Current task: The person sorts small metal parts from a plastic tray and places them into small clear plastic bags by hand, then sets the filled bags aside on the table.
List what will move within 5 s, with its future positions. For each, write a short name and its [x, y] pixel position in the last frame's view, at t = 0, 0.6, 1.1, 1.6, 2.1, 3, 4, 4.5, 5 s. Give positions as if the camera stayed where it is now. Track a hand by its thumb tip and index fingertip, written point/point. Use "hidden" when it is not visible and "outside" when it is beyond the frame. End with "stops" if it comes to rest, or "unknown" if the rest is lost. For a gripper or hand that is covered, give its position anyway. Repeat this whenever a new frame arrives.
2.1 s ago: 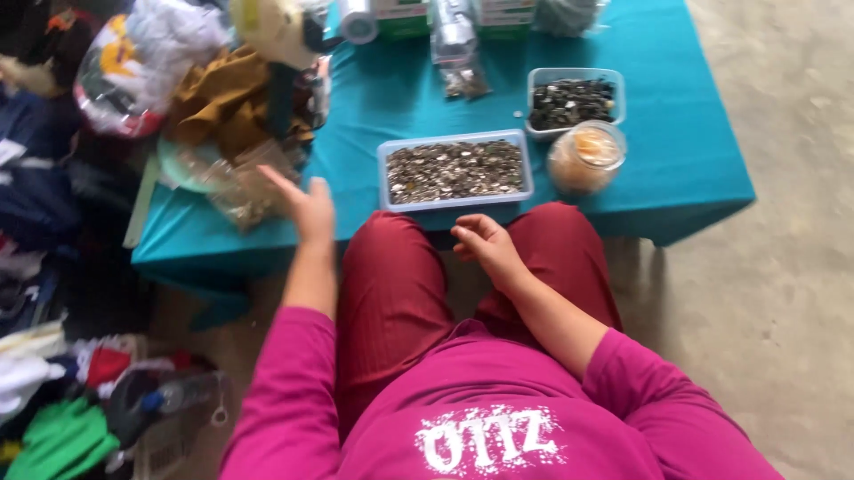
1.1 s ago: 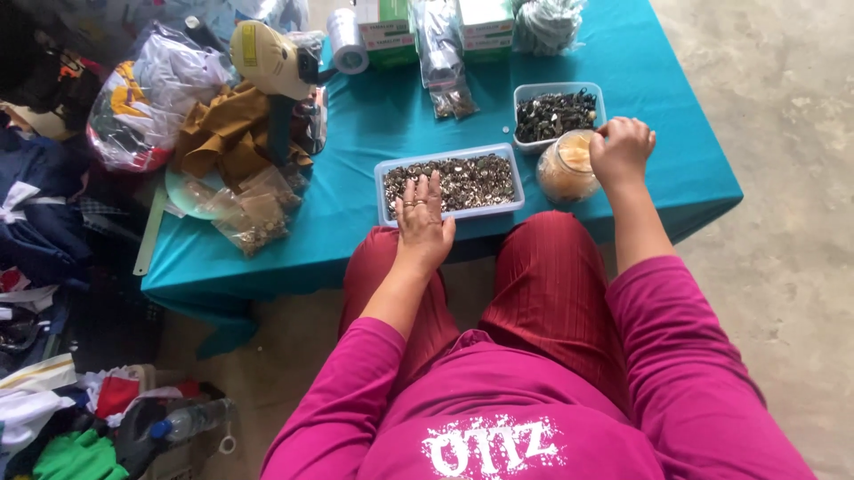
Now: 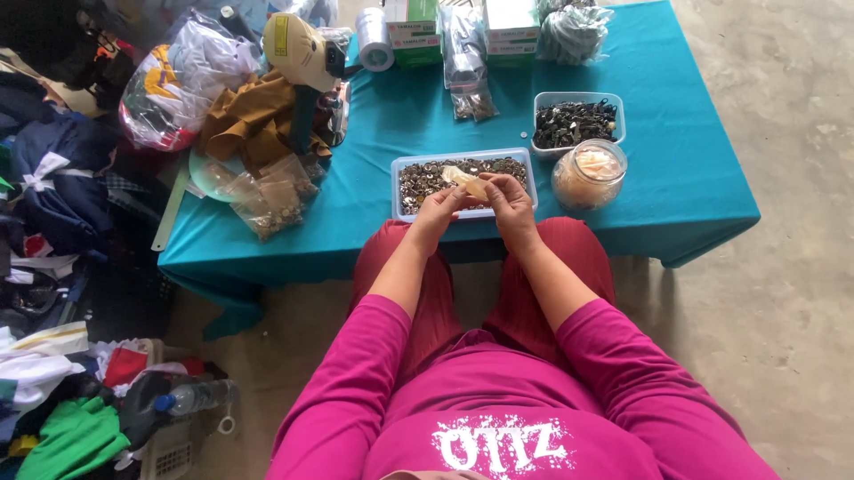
small clear plastic zip bag: [466, 181] [450, 188] [466, 217] [477, 210] [465, 240] [466, 233] [442, 171] [450, 182] [450, 181]
left hand: [465, 183]/[474, 187] [441, 178]/[446, 173] [472, 201]/[467, 207] [481, 216]/[484, 207] [490, 223]/[496, 222] [484, 228]/[488, 211] [456, 184]/[442, 151] [459, 192]/[451, 165] [459, 190]/[451, 164]
right hand: [490, 181]/[489, 181] [475, 204]/[472, 206] [475, 205]/[471, 191] [479, 212]/[481, 206] [483, 227]/[482, 221] [480, 221]/[477, 211] [485, 185]/[473, 172] [481, 174]/[481, 161] [484, 164]/[482, 154]

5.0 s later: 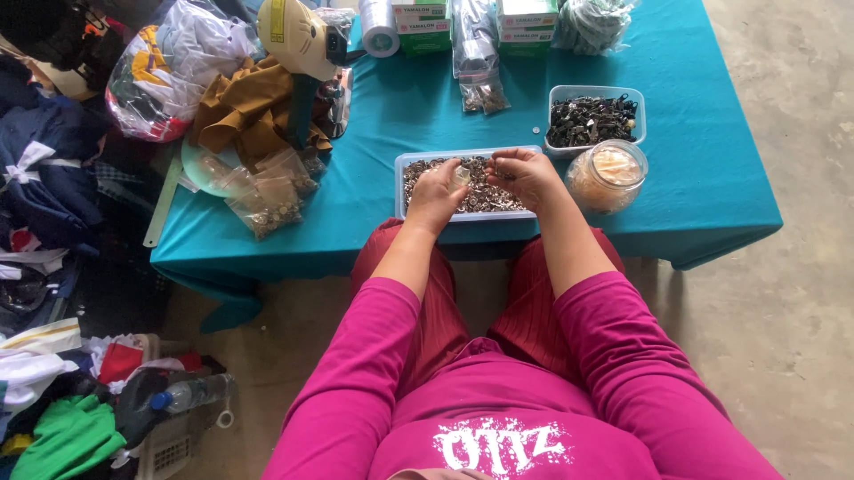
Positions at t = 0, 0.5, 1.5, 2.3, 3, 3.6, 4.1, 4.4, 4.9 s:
handful of small metal parts: [495, 173] [484, 167] [477, 164] [476, 164] [478, 165] [479, 162] [474, 160] hidden hidden
right hand: [495, 162]/[494, 152] [482, 165]/[478, 148] [476, 164]/[471, 148] [479, 166]/[472, 151] [483, 170]/[469, 157] [478, 172]/[465, 155] [479, 164]/[463, 148] [475, 164]/[461, 154] [473, 163]/[458, 154]

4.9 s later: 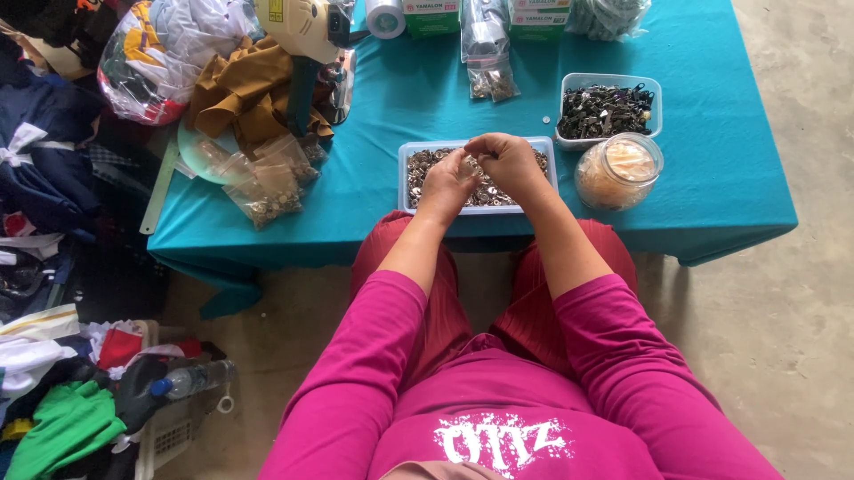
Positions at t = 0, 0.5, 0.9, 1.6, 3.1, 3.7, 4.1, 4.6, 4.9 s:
handful of small metal parts: hidden hidden hidden hidden [501, 161] [494, 159] [487, 156] [486, 154] [489, 147]
right hand: [481, 156]/[466, 147] [481, 155]/[467, 146] [476, 159]/[465, 148] [492, 156]/[484, 143] [502, 158]/[493, 141] [498, 158]/[491, 139] [491, 163]/[483, 141] [483, 158]/[479, 141] [492, 151]/[485, 136]

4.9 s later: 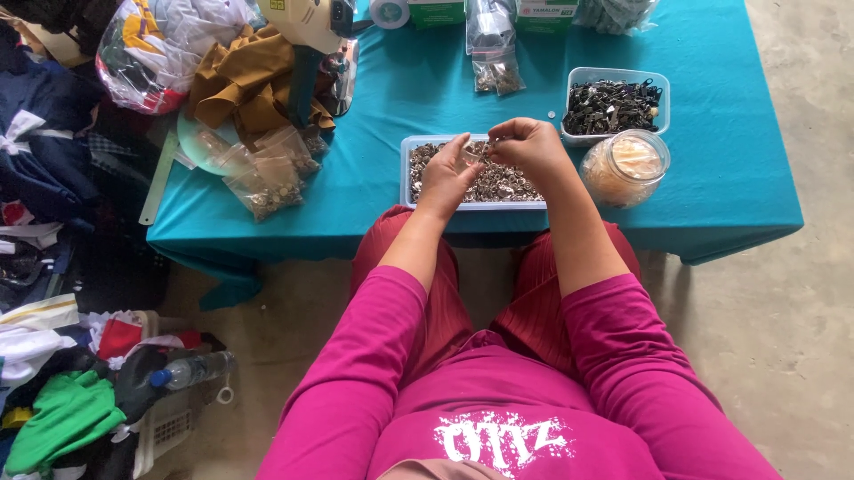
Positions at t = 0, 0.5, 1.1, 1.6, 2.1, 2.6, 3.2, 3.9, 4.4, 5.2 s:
left hand: [483, 165]/[470, 133] [489, 164]/[478, 129] [484, 163]/[473, 122] [486, 173]/[478, 130] [486, 176]/[475, 137] [486, 177]/[480, 144] stops

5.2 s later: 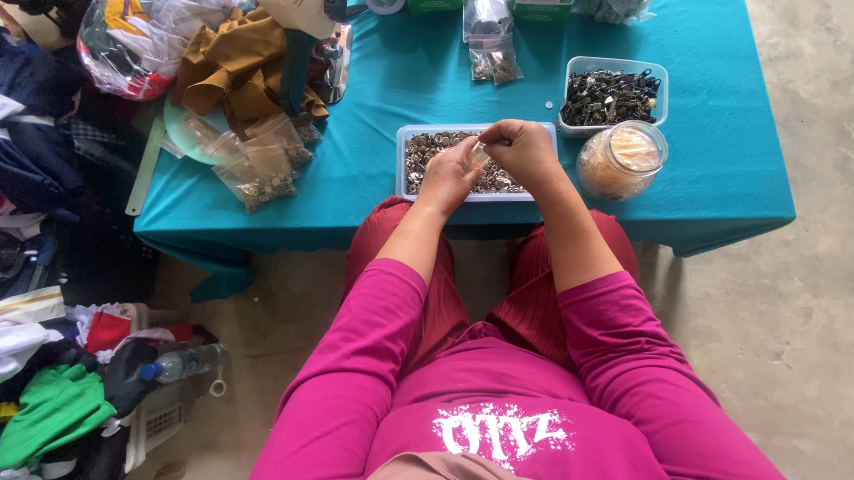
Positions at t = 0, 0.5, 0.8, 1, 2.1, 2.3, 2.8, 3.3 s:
left hand: [479, 169]/[480, 139] [479, 169]/[479, 139] [480, 169]/[480, 138] [479, 168]/[478, 140] [479, 165]/[483, 137] [484, 170]/[475, 122] [504, 176]/[506, 162] [484, 160]/[488, 158]
right hand: [492, 148]/[480, 135] [498, 140]/[481, 132] [494, 142]/[472, 132] [494, 139]/[467, 130] [500, 158]/[484, 153] [486, 151]/[485, 144] [490, 129]/[492, 129] [486, 145]/[489, 145]

